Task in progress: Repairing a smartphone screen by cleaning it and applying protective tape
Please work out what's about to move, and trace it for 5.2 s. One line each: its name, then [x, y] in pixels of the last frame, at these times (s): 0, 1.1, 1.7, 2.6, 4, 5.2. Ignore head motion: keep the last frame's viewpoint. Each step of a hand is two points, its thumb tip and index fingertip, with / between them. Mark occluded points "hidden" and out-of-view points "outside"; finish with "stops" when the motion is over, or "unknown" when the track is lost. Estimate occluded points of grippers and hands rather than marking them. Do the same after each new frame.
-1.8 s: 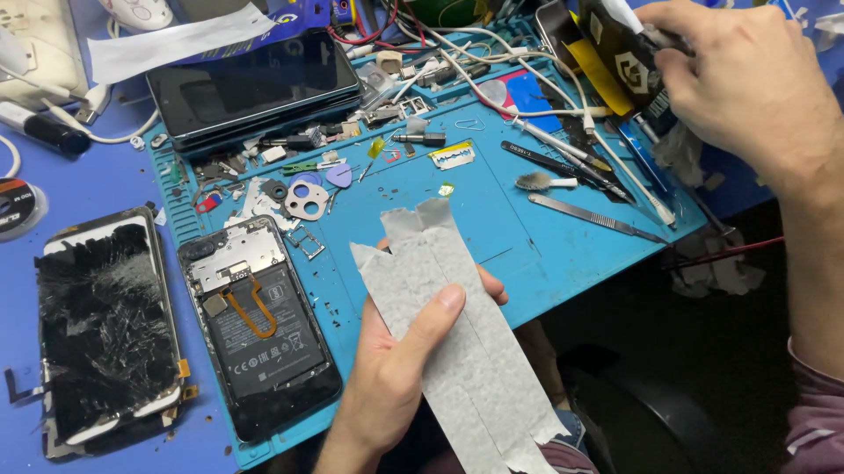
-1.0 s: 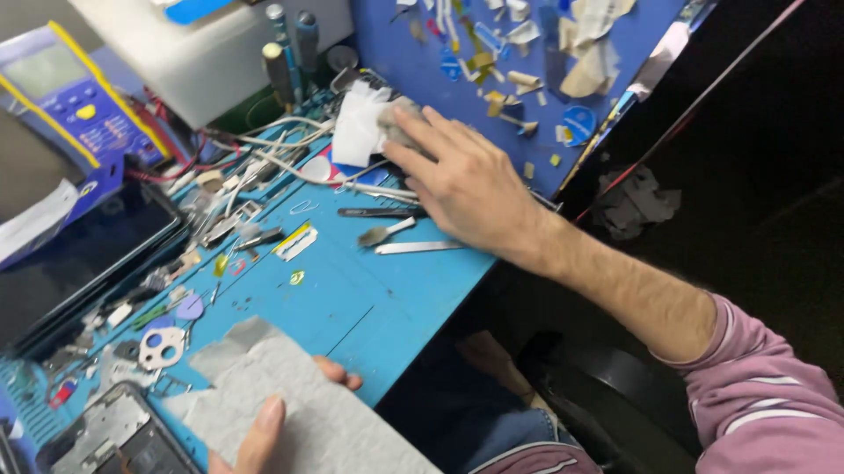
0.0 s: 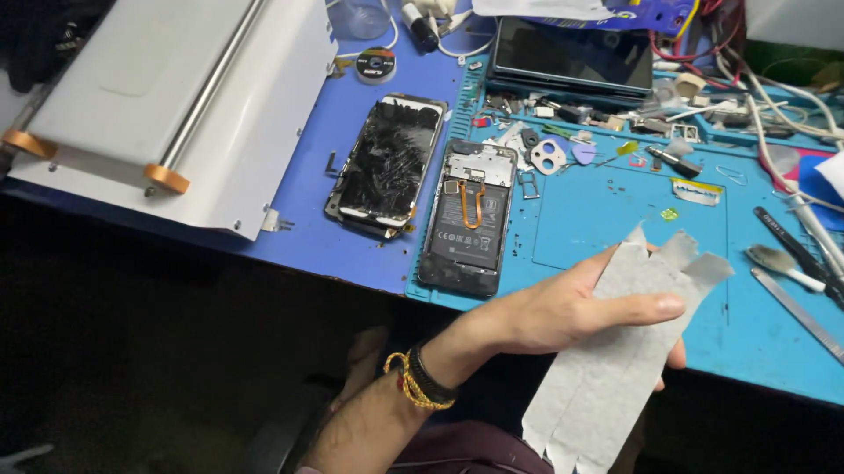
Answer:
phone screen covered in masking tape: [622, 355] [651, 373] [663, 378] [656, 374] [650, 374] [641, 356]
small metal scissors: hidden hidden hidden hidden outside [796, 330]
left hand: [676, 304]/[674, 320] [695, 345]/[677, 297] [702, 345]/[682, 313] [702, 350]/[695, 318] [701, 346]/[689, 303] [682, 321]/[709, 303]

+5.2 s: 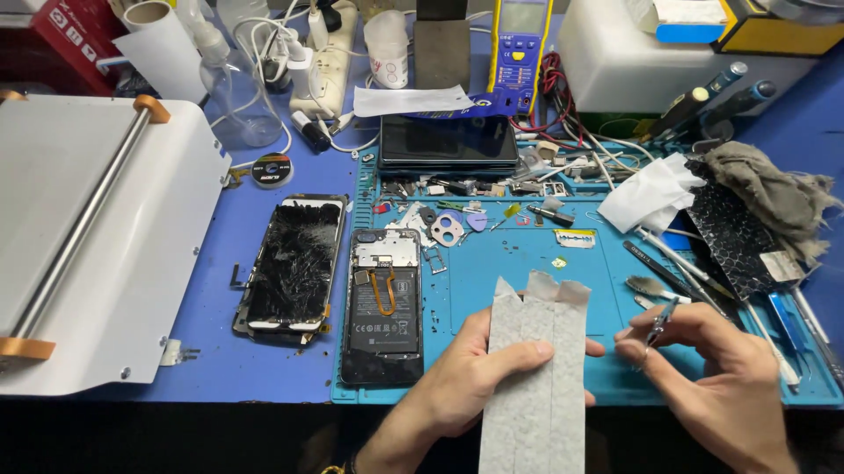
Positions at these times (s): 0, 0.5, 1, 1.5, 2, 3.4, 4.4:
phone screen covered in masking tape: [534, 388] [535, 390] [536, 393] [541, 393] [548, 376] [559, 383] [556, 390]
small metal scissors: [658, 327] [635, 341] [633, 344] [628, 346] [623, 343] [637, 359] [652, 364]
left hand: [553, 349]/[580, 322] [554, 349]/[582, 319] [555, 351]/[585, 324] [561, 340]/[590, 330] [565, 340]/[597, 339] [581, 365]/[583, 369] [581, 371]/[584, 361]
right hand: [625, 347]/[637, 332] [607, 361]/[615, 345] [602, 366]/[613, 348] [614, 374]/[629, 344] [608, 361]/[625, 337] [616, 381]/[627, 344] [642, 392]/[635, 352]

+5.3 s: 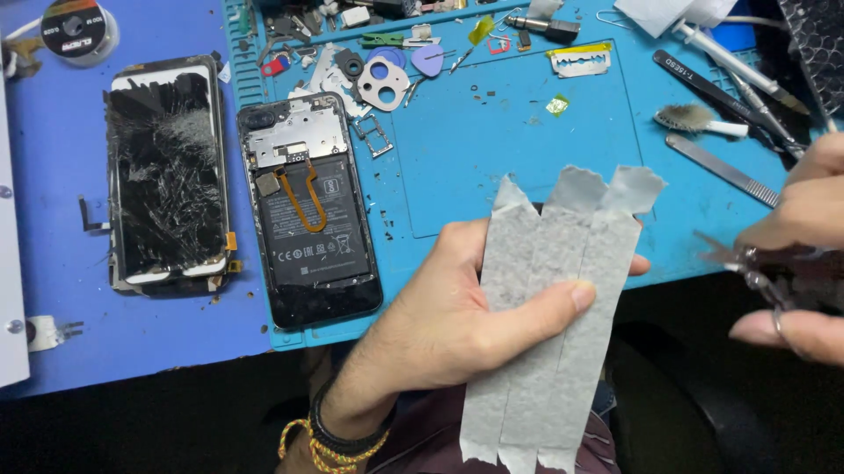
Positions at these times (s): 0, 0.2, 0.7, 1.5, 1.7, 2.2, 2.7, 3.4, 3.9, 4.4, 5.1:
phone screen covered in masking tape: [547, 327] [554, 330] [556, 329] [550, 335] [548, 335] [549, 336] [552, 335] [540, 343] [554, 339] [549, 343] [547, 348]
small metal scissors: [707, 260] [713, 263] [685, 250] [664, 241] [664, 239] [667, 245] [680, 231] [751, 181] [707, 263] [691, 264] [693, 251]
left hand: [592, 288]/[624, 264] [597, 295]/[627, 266] [599, 295]/[615, 270] [595, 298]/[608, 280] [592, 298]/[616, 274] [598, 302]/[628, 277] [601, 307]/[635, 275] [590, 305]/[619, 273] [595, 309]/[583, 304] [595, 318]/[571, 316] [598, 322]/[628, 292]

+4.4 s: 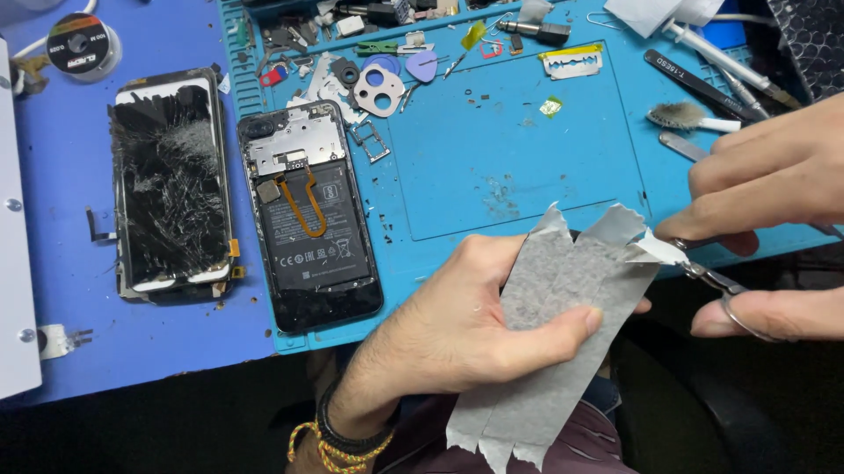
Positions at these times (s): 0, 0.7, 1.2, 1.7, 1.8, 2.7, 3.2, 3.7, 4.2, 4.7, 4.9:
small metal scissors: [688, 261] [689, 248] [732, 228] [681, 265] [672, 260] [717, 268] [670, 263] [658, 270] [651, 266] [647, 262] [649, 256]
left hand: [591, 316]/[568, 315] [593, 320]/[624, 290] [593, 320]/[634, 289] [590, 328]/[616, 307] [591, 326]/[614, 308] [592, 323]/[611, 296] [594, 326]/[594, 313] [587, 277]/[545, 307] [582, 277]/[589, 288] [584, 282]/[576, 289] [581, 277]/[563, 299]
right hand: [695, 316]/[658, 247] [691, 301]/[660, 231] [732, 296]/[657, 202] [685, 314]/[641, 233] [680, 317]/[635, 225] [731, 331]/[681, 256] [677, 318]/[648, 242] [663, 325]/[645, 242] [652, 316]/[628, 241] [656, 312]/[625, 238] [661, 311]/[643, 242]

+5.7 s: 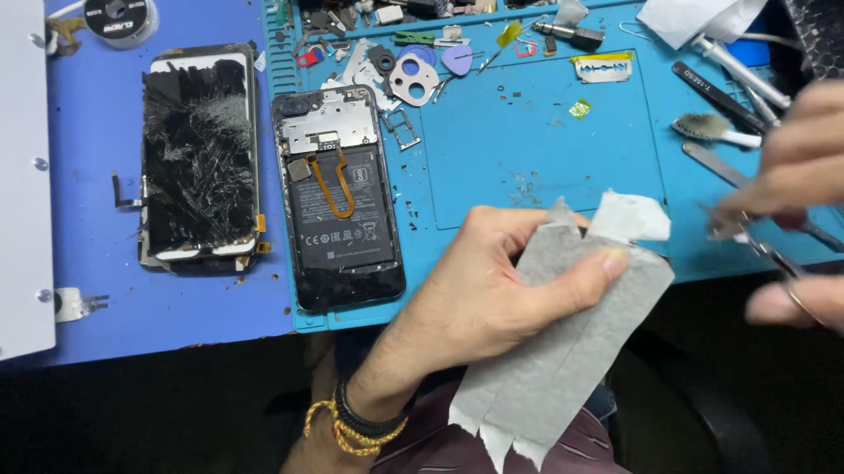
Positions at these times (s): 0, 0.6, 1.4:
small metal scissors: [752, 237] [671, 272] [697, 225]
left hand: [608, 265]/[565, 296] [623, 276]/[583, 308] [615, 272]/[615, 282]
right hand: [744, 307]/[701, 211] [671, 327]/[714, 275] [706, 288]/[653, 206]

